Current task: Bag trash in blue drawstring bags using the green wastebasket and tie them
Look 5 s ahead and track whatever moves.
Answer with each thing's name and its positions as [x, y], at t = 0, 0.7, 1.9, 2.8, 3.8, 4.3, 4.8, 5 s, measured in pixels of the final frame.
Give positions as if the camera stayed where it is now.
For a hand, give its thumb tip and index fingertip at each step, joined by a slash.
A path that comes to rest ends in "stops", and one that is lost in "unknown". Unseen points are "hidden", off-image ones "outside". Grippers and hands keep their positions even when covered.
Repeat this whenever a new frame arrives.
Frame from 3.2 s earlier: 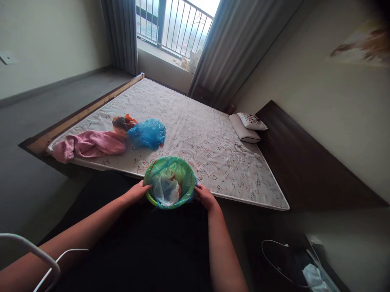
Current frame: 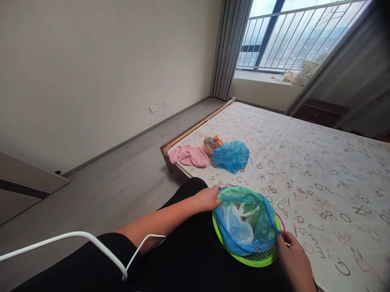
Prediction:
blue drawstring bag with trash: [246, 221] [285, 199] [310, 211] [330, 231] [344, 244] [327, 207] [249, 189] [241, 200]
left hand: [220, 203]/[222, 192] [241, 172]/[240, 173] [283, 161]/[278, 158] [348, 238]/[351, 204] [351, 245]/[346, 185] [274, 164]/[287, 161] unknown

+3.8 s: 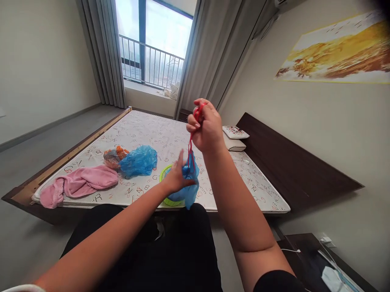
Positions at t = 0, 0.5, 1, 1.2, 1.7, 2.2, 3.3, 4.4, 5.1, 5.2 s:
blue drawstring bag with trash: [185, 183] [169, 170] [138, 184] [141, 196] [133, 193] [145, 204] [151, 207] [154, 205] stops
left hand: [194, 182]/[186, 155] [154, 158]/[160, 154] unknown
right hand: [202, 95]/[196, 100] [277, 40]/[268, 48] [172, 136]/[171, 138] [169, 151]/[169, 153] [170, 162]/[171, 165] [183, 162]/[185, 159] [174, 166]/[174, 167] [185, 172]/[182, 168] [171, 203]/[163, 197] [173, 194]/[165, 186]

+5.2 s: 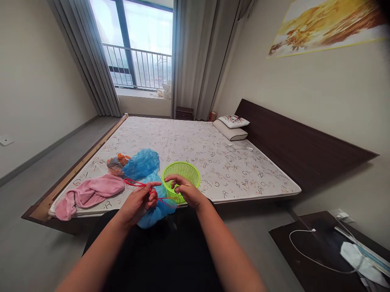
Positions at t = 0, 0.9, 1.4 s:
left hand: [152, 183]/[160, 184] [145, 184]/[155, 186] [149, 182]/[151, 185]
right hand: [173, 192]/[164, 186] [148, 202]/[152, 199] [149, 201]/[154, 199]

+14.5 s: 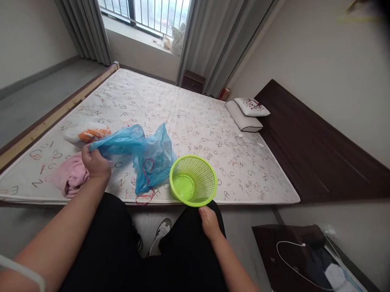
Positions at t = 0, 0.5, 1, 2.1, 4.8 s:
empty blue drawstring bag: hidden [127, 199] [162, 236] outside [217, 186]
right hand: [201, 206]/[199, 216] [189, 213]/[178, 215] [176, 227]/[175, 221] [178, 232]/[177, 210] [234, 190]/[231, 195]

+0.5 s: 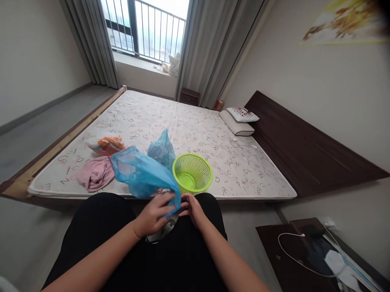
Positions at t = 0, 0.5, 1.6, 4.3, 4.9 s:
empty blue drawstring bag: [144, 174] [168, 208] [179, 239] [210, 172] [193, 182]
left hand: [169, 217]/[176, 208] [150, 189]/[156, 194] [163, 216]/[172, 189] [189, 163]/[191, 160] [167, 175]/[166, 174]
right hand: [189, 193]/[180, 198] [180, 207]/[178, 203] [180, 193]/[179, 183] [227, 179]/[226, 184] [215, 186]/[213, 186]

